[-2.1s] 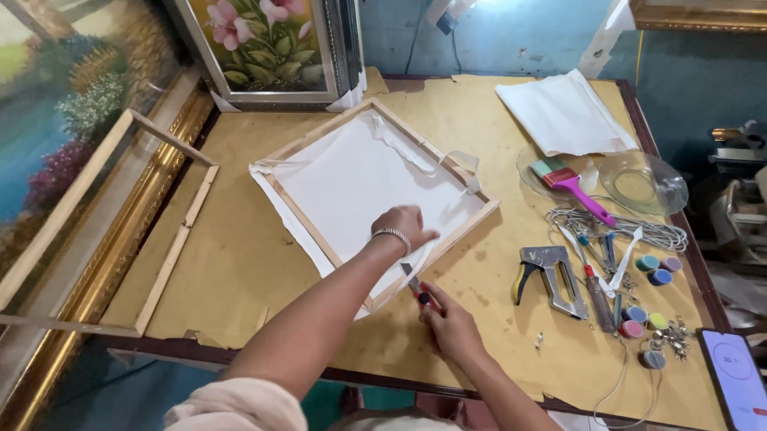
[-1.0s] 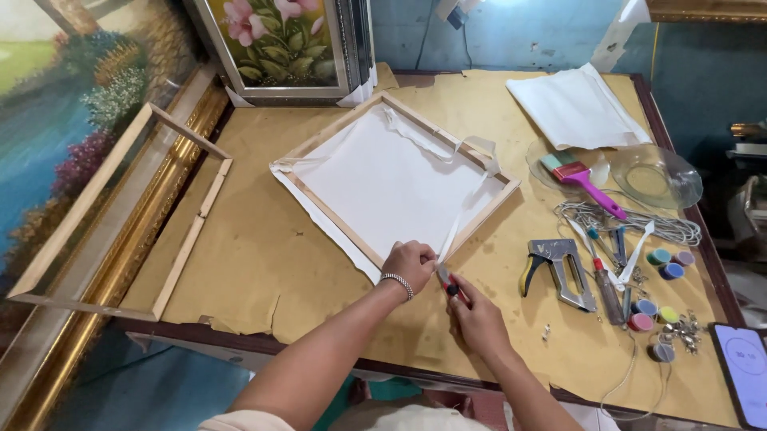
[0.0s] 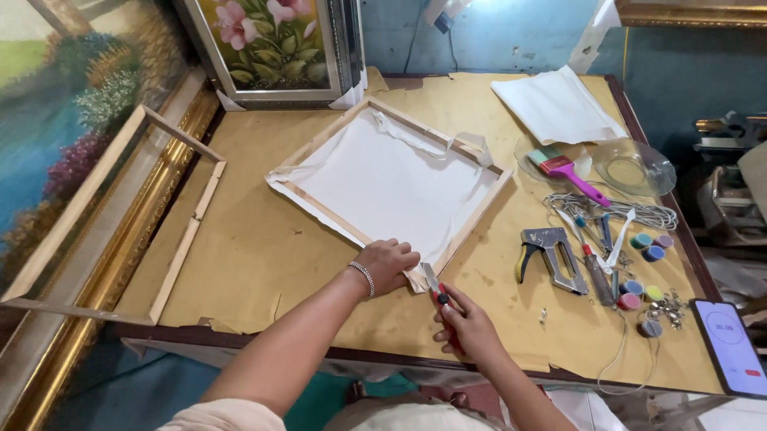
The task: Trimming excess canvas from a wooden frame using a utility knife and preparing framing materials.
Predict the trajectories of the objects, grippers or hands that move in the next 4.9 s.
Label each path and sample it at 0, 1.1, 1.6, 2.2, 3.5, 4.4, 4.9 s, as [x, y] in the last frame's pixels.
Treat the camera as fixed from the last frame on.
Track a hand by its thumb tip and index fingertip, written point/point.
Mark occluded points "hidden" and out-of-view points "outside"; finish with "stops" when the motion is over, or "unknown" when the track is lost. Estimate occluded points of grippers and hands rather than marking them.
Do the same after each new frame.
white canvas stretched on wooden frame: [387, 188] [348, 194] stops
red utility knife: [443, 302] [472, 287] [472, 280] [470, 276] [469, 269] stops
strips of excess white canvas: [477, 153] [417, 134] [417, 131] stops
left hand: [409, 277]/[405, 268] [441, 253]/[438, 253] [443, 258]/[441, 259] [444, 259]/[443, 259] [441, 265]/[438, 261] [441, 261]/[438, 257] [438, 287]/[430, 254]
right hand: [444, 306]/[442, 283] [476, 289]/[463, 270] [477, 281]/[462, 264] [479, 281]/[463, 264] [486, 271]/[471, 262] [478, 275]/[466, 262] [481, 277]/[462, 263]

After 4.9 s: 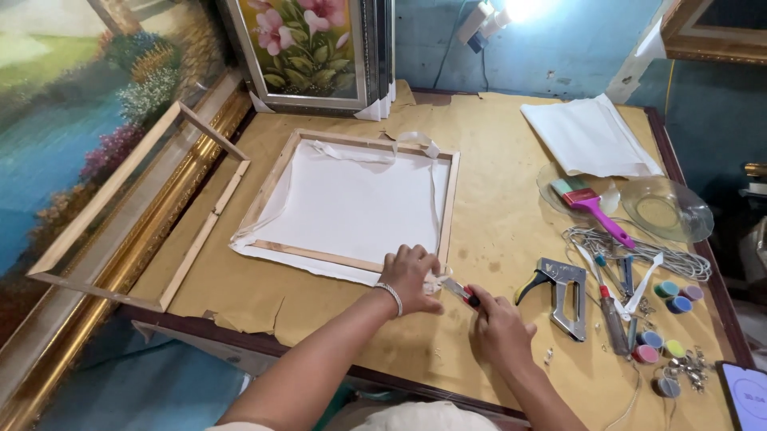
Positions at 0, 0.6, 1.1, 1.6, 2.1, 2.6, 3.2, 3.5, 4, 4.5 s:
white canvas stretched on wooden frame: [356, 204] [351, 202] [350, 205] [356, 201] [380, 207] [379, 204] [382, 199] [393, 200] [402, 190] [409, 185]
red utility knife: [470, 298] [454, 309] [432, 314] [438, 317] [470, 293] [445, 291] [458, 278] [454, 282] [426, 293] [429, 286]
strips of excess white canvas: [430, 150] [427, 149] [422, 152] [423, 143] [434, 137] [430, 132] [428, 127] [431, 128] [421, 115] [419, 114]
left hand: [440, 310]/[436, 275] [444, 278]/[440, 271] [444, 273]/[440, 270] [425, 268]/[429, 270] [481, 255]/[481, 251] [483, 242]/[482, 238] [456, 240]/[457, 243] [471, 237]/[478, 241] [435, 271]/[412, 251] [428, 240]/[428, 244]
right hand: [486, 306]/[467, 288] [457, 314]/[454, 293] [433, 312]/[439, 291] [440, 310]/[444, 290] [467, 285]/[478, 271] [450, 275]/[457, 259] [455, 269]/[468, 253] [457, 271]/[462, 254] [423, 279]/[432, 263] [421, 280]/[429, 261]

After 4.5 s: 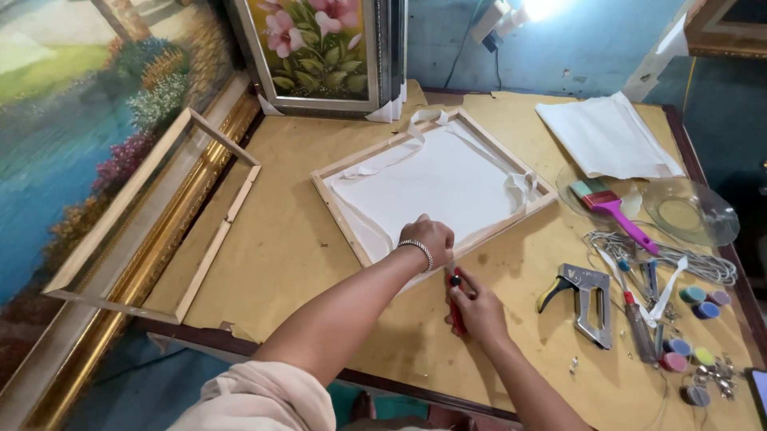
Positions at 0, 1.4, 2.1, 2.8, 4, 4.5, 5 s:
red utility knife: [455, 297] [483, 319] stops
strips of excess white canvas: [440, 119] [430, 220] [504, 169] [465, 234] outside hidden hidden
left hand: [450, 249]/[450, 252] [436, 245]/[438, 230] [424, 210]/[429, 214] [432, 229]/[443, 239] [658, 399]/[657, 400] [534, 285]/[534, 288] [451, 267]/[435, 241]
right hand: [447, 291]/[453, 270] [414, 269]/[439, 186] [558, 115]/[555, 107] [510, 220]/[506, 220] outside [649, 297]/[625, 315] [459, 288]/[463, 272]

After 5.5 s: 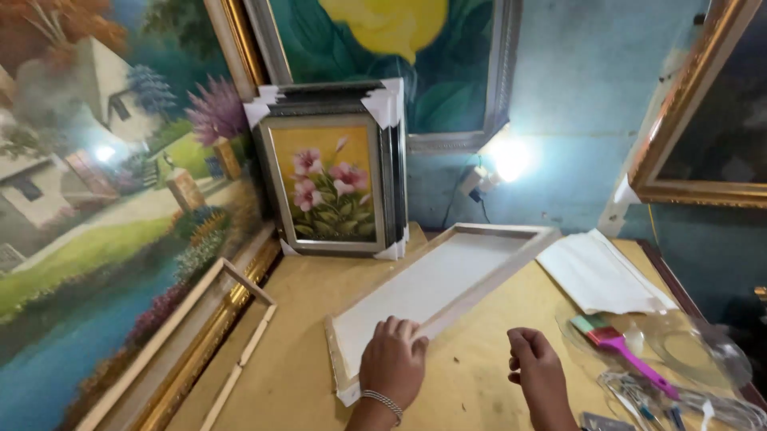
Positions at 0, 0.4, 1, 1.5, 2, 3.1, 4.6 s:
white canvas stretched on wooden frame: [431, 287] [382, 202] [380, 251] [438, 244] [445, 185] [413, 199] [641, 184]
left hand: [423, 337]/[418, 329] [260, 249]/[275, 255] [236, 263]/[280, 272] [338, 236]/[362, 263] [394, 219]/[407, 228] [294, 195]/[320, 227] [570, 181]/[564, 190]
right hand: [513, 335]/[509, 339] [495, 246]/[499, 253] [491, 285]/[477, 308] [564, 263]/[534, 267] [554, 280]/[554, 298] [520, 265]/[563, 247] [735, 205]/[732, 211]

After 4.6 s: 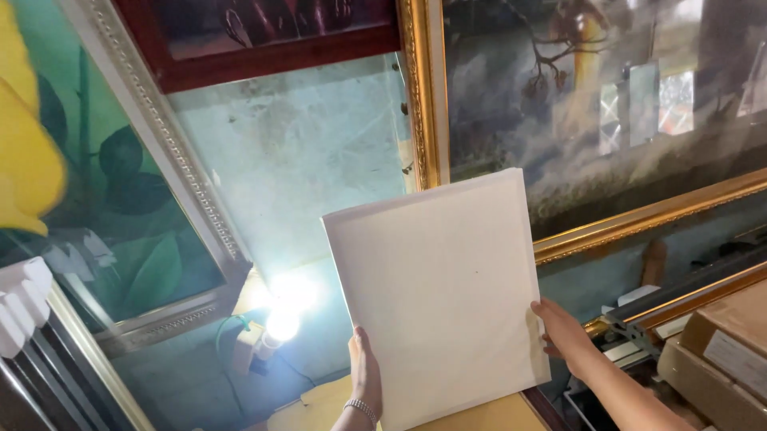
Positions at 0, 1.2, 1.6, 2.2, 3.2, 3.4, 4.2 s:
white canvas stretched on wooden frame: [441, 297] [368, 422] stops

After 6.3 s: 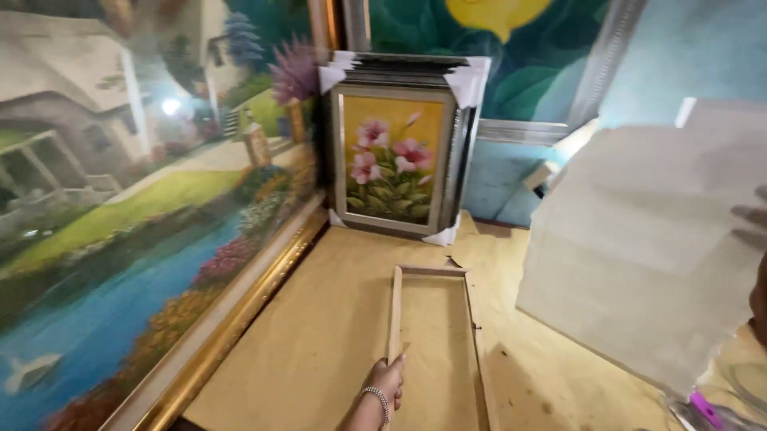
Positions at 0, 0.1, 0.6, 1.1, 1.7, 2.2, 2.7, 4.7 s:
folded white canvas sheet: hidden hidden [687, 287] [584, 361] [622, 370] [596, 368] [595, 368] [558, 320]
empty wooden stretcher frame: [437, 353] [456, 352] [493, 326] [498, 319] [514, 309] [442, 310] [444, 323] [423, 288]
left hand: [402, 350]/[401, 364] [420, 348]/[417, 361] [446, 360]/[439, 335] [443, 399]/[433, 368] [505, 392]/[505, 392] [419, 370]/[437, 379] [434, 410]/[436, 426] [395, 273]/[386, 250]

